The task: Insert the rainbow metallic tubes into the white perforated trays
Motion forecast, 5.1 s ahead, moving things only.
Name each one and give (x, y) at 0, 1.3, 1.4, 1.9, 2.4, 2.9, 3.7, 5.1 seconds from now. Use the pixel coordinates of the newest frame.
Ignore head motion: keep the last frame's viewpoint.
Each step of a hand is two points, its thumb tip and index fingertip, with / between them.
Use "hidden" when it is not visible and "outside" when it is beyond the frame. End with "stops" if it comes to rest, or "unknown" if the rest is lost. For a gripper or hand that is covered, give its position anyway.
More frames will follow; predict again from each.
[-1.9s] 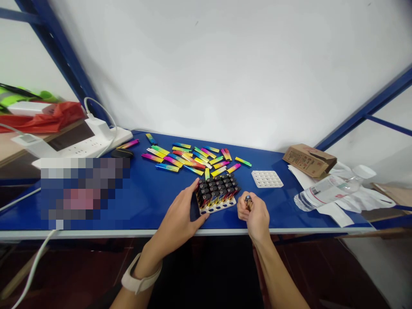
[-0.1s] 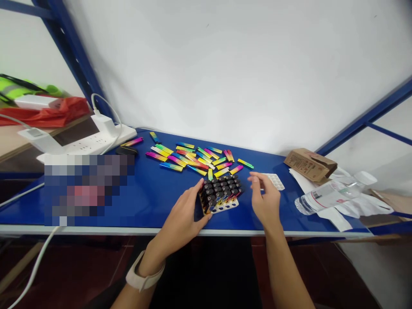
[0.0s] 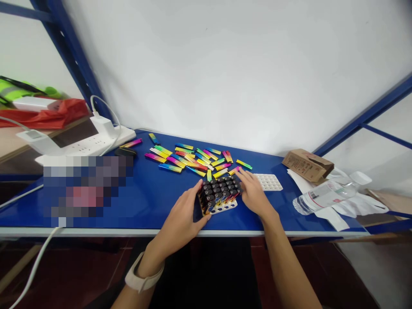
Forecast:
magenta-gold metallic tube: (234, 172) (262, 186) (259, 190) (256, 198) (257, 200) (258, 200) (222, 205) hidden
yellow rainbow metallic tube: (220, 173) (220, 173) (220, 173) (220, 173) (220, 173) (220, 173) (220, 173) (233, 177)
right hand: (244, 184)/(235, 172) (256, 185)/(255, 186) (256, 186)/(254, 186) (262, 185)/(252, 202) (258, 191)/(253, 202) (262, 188)/(254, 198) (224, 210)/(220, 202) (244, 179)/(239, 177)

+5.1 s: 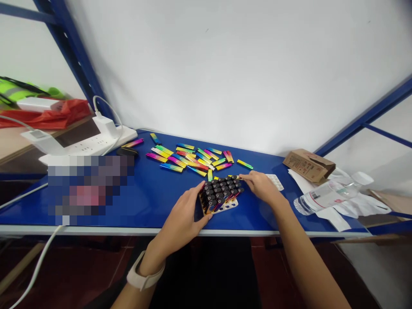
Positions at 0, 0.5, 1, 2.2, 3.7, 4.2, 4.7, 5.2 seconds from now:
yellow rainbow metallic tube: (234, 177) (245, 182) (253, 202) (255, 202) hidden hidden hidden hidden
gold rainbow metallic tube: hidden hidden hidden hidden hidden (238, 178) (250, 183) (260, 198)
right hand: (245, 178)/(239, 177) (243, 185)/(244, 178) (256, 186)/(253, 189) (255, 193)/(253, 207) (249, 185)/(244, 181) (241, 189)/(230, 182) (253, 187)/(252, 180) (264, 187)/(251, 186)

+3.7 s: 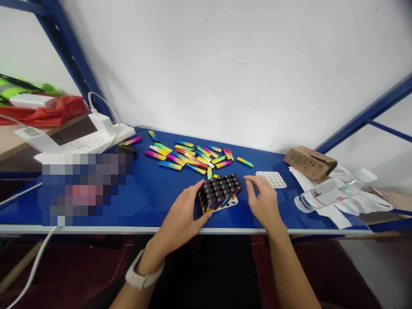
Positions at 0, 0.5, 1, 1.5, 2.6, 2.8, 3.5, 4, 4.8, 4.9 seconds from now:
gold rainbow metallic tube: hidden (238, 176) (251, 181) (260, 196) (253, 201) (249, 194) (234, 199) (231, 202) hidden hidden
right hand: (249, 183)/(244, 179) (241, 187)/(230, 180) (254, 185)/(253, 178) (264, 186)/(251, 184) (257, 188)/(253, 191) (246, 199)/(247, 196) (239, 202)/(235, 195) (237, 205)/(233, 197) (247, 173)/(247, 163) (245, 170)/(245, 160)

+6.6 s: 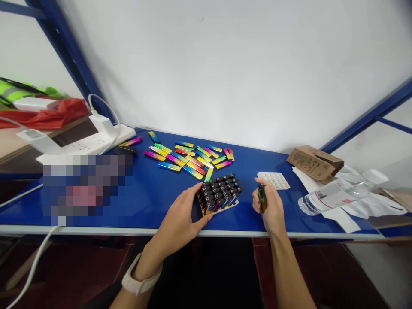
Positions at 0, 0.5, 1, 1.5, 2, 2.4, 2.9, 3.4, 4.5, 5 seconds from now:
yellow-green-blue metallic tube: (262, 197) (257, 191) (259, 195) (262, 198) (254, 197) (247, 196) (242, 198) (241, 199) (238, 199) hidden
right hand: (265, 186)/(255, 180) (250, 192)/(252, 183) (261, 189)/(252, 198) (262, 190)/(259, 205) (257, 188)/(251, 193) (249, 199)/(246, 195) (247, 200)/(242, 194) (247, 200)/(242, 195) (239, 202)/(243, 206) (200, 206)/(221, 169)

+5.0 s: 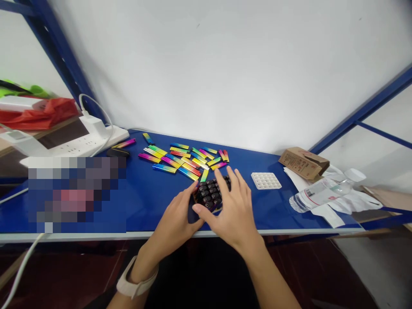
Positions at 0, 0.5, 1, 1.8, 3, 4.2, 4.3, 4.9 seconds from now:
white perforated tray filled with tubes: (212, 196) (212, 195) (242, 165) (248, 164) stops
white perforated tray: (266, 180) (266, 180) (266, 180) (230, 207) (207, 208) (209, 203) stops
green-yellow metallic tube: (205, 175) (205, 175) (205, 175) (205, 175) (225, 184) (232, 182) (230, 189) (233, 189)
left hand: (202, 213)/(199, 183) (207, 216)/(195, 178) (205, 213)/(199, 182) (209, 226)/(203, 187) (199, 217)/(203, 186) stops
right hand: (196, 207)/(216, 170) (207, 192)/(207, 180) (232, 160)/(245, 146) (238, 222)/(235, 199) (229, 187)/(228, 188) (227, 180)/(224, 182) (233, 177)/(221, 188) (234, 178)/(230, 194)

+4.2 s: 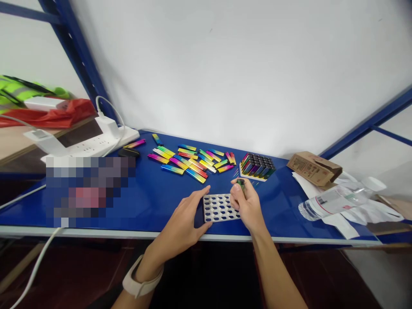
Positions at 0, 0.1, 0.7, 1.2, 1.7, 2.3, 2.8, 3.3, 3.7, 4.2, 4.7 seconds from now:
green-yellow metallic tube: (241, 185) (239, 192) (241, 192) (232, 188) (211, 189) stops
blue-gold metallic tube: (196, 175) (196, 175) (196, 175) (196, 175) (196, 175) (196, 175) (195, 176) (221, 180) (228, 177) (241, 186) (241, 189)
right hand: (236, 184)/(232, 185) (242, 181)/(229, 191) (242, 181)/(237, 198) (226, 187)/(225, 187) (216, 189)/(211, 185) (219, 185)/(211, 185) (199, 183)/(203, 183) (224, 185)/(230, 184) (231, 185)/(228, 177) (236, 180)/(237, 186) (246, 176)/(231, 177)

